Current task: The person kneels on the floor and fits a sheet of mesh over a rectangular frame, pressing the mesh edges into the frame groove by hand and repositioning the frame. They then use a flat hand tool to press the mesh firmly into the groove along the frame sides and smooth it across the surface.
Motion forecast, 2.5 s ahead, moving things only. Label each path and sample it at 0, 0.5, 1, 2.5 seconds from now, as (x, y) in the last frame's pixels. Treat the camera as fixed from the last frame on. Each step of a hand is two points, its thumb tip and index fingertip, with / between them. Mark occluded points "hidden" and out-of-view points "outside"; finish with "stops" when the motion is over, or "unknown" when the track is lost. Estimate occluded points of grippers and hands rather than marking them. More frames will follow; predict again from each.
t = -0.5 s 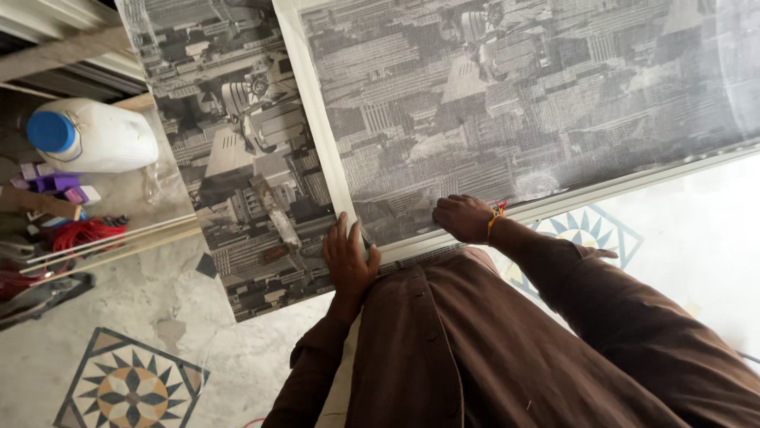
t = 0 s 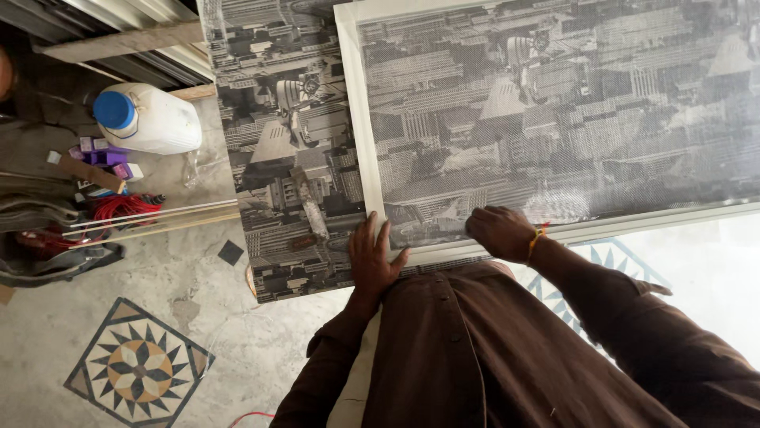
grey mesh sheet: (582, 113) (604, 109) (587, 129) (611, 139)
left hand: (409, 249)/(385, 221) (401, 245)/(387, 221) (399, 247)/(387, 219) (399, 229)/(388, 223)
right hand: (473, 234)/(475, 231) (473, 238)/(472, 233) (475, 229)/(479, 223) (583, 230)/(584, 214)

